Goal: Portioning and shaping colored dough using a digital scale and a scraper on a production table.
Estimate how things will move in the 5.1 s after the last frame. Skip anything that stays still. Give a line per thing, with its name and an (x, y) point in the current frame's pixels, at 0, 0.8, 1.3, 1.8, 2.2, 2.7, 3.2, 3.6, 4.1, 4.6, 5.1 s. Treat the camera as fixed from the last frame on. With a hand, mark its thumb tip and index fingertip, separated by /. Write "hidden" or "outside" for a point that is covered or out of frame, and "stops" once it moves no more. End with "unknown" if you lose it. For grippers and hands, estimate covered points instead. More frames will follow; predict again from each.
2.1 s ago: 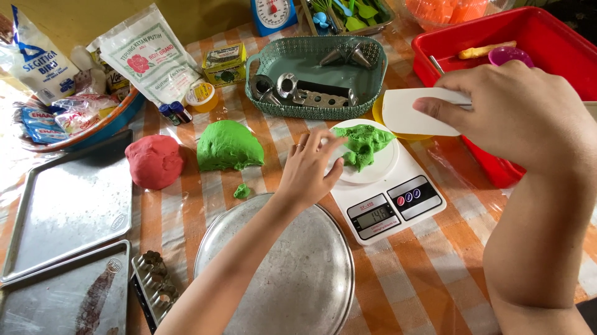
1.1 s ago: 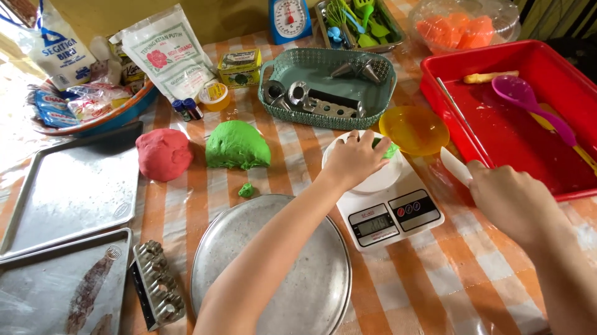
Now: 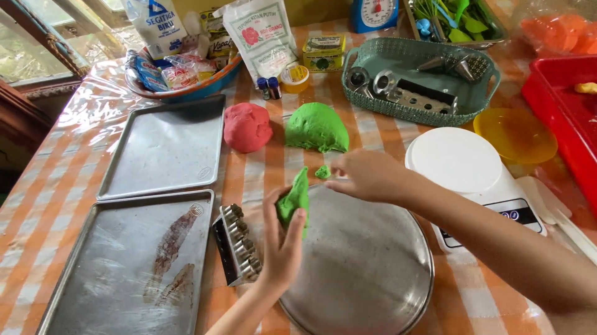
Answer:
green dough portion: (295, 200) (307, 201) (355, 213) (375, 229) (342, 231) (353, 236) (348, 231) (346, 227) (350, 239) (365, 244) (357, 249)
left hand: (302, 212)/(297, 194) (311, 213)/(308, 191) (332, 225)/(363, 232) (308, 210)/(311, 198) (347, 238)/(339, 214) (348, 245)/(343, 236) (341, 242)/(341, 225) (343, 240)/(334, 206) (344, 238)/(345, 223) (346, 240)/(343, 221) (369, 281)/(373, 247)
right hand: (324, 185)/(337, 178) (307, 147)/(298, 129) (340, 204)/(335, 200) (361, 201)/(362, 219) (355, 220)/(327, 207) (353, 244)/(350, 232) (351, 248)/(345, 206) (356, 240)/(344, 215) (361, 231)/(354, 231) (372, 236)/(370, 209) (356, 240)/(335, 191)

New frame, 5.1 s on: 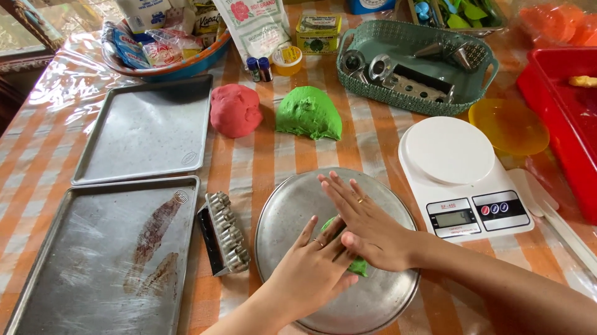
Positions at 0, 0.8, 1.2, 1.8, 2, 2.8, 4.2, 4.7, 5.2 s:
green dough portion: (343, 246) (355, 236) (328, 217) (337, 239) (323, 230) (325, 217) (338, 234) (344, 199) (335, 247)
left hand: (355, 276)/(360, 242) (364, 268)/(363, 231) (300, 201)/(313, 215) (338, 248)/(335, 222) (338, 259)/(330, 221) (317, 228)/(323, 207) (333, 238)/(321, 248) (311, 221)/(315, 210) (322, 240)/(327, 218)
right hand: (343, 236)/(323, 185) (360, 186)/(344, 151) (352, 208)/(334, 188) (345, 239)/(329, 211) (337, 261)/(329, 216) (338, 227)/(334, 217) (338, 203)/(338, 211) (357, 190)/(354, 179) (349, 245)/(332, 223)

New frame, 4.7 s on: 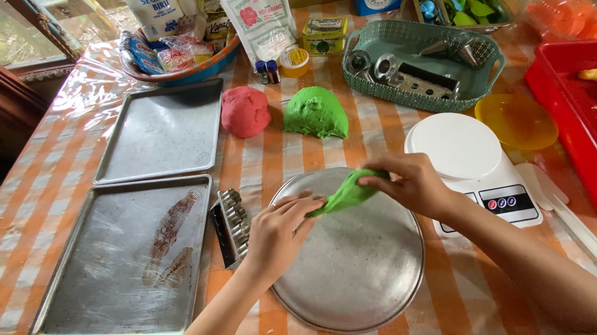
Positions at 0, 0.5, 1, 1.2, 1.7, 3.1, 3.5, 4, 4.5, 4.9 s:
green dough portion: (350, 193) (341, 240) (339, 237) (337, 236) (332, 232) (325, 230) (334, 230) (329, 229) (326, 221) (336, 222)
left hand: (318, 214)/(322, 203) (329, 232)/(333, 212) (337, 247)/(331, 204) (338, 244)/(330, 203) (327, 237)/(316, 228) (327, 236)/(321, 223) (328, 230)/(315, 231) (322, 263)/(314, 238) (331, 246)/(314, 233) (332, 242)/(318, 231)
right hand: (362, 184)/(359, 174) (355, 238)/(338, 217) (353, 246)/(334, 215) (355, 242)/(334, 214) (347, 242)/(327, 214) (344, 242)/(329, 213) (343, 243)/(334, 221) (344, 247)/(349, 239) (335, 239)/(342, 232) (339, 249)/(340, 235)

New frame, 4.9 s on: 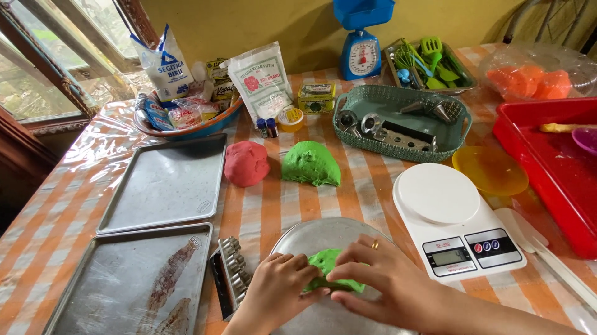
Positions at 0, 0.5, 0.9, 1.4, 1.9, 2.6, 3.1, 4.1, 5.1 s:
green dough portion: (331, 269) (335, 271) (334, 270) (335, 271) (336, 272) (336, 265) (340, 266) (337, 274) (338, 284)
left hand: (329, 291)/(315, 279) (324, 289)/(316, 276) (323, 289)/(313, 275) (322, 287)/(311, 272) (322, 288)/(313, 274) (319, 272)/(319, 259) (327, 268)/(331, 261) (340, 286)/(326, 251) (312, 307)/(328, 289)

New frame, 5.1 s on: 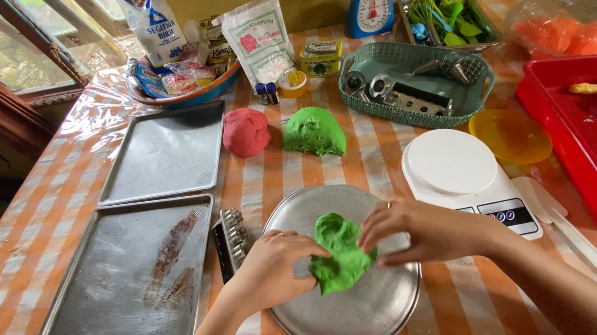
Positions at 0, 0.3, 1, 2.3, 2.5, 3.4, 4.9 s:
green dough portion: (340, 253) (335, 262) (348, 264) (342, 256) (343, 253) (344, 274) (334, 262)
left hand: (313, 275)/(330, 258) (283, 226)/(299, 220) (342, 261)/(331, 223) (338, 266)/(320, 221) (343, 264)/(316, 213) (328, 240)/(323, 216) (321, 276)/(329, 264)
right hand: (379, 269)/(367, 256) (344, 282)/(320, 242) (338, 260)/(326, 216) (347, 262)/(341, 211) (352, 259)/(340, 209) (349, 256)/(340, 221) (352, 289)/(334, 252)

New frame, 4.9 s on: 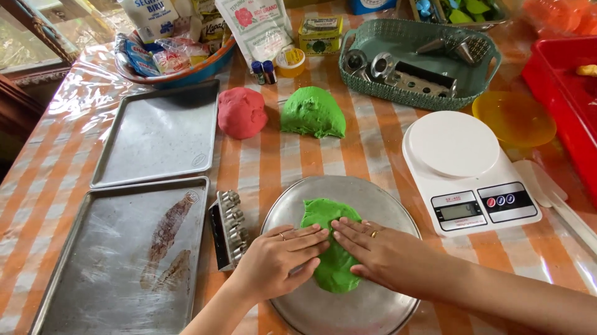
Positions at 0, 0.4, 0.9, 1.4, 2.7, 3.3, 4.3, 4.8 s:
green dough portion: (334, 245) (332, 246) (337, 247) (331, 230) (330, 227) (330, 221) (329, 218) (327, 214)
left hand: (320, 259)/(329, 246) (317, 265)/(319, 252) (325, 269)/(314, 261) (347, 274)/(332, 271) (335, 268)/(333, 258) (334, 272)/(330, 263) (326, 246)/(332, 245) (326, 244)/(327, 231)
right hand: (351, 270)/(334, 234) (356, 270)/(341, 235) (359, 272)/(343, 239) (346, 280)/(353, 264) (350, 267)/(346, 254) (350, 268)/(343, 255) (349, 247)/(339, 242) (350, 238)/(339, 224)

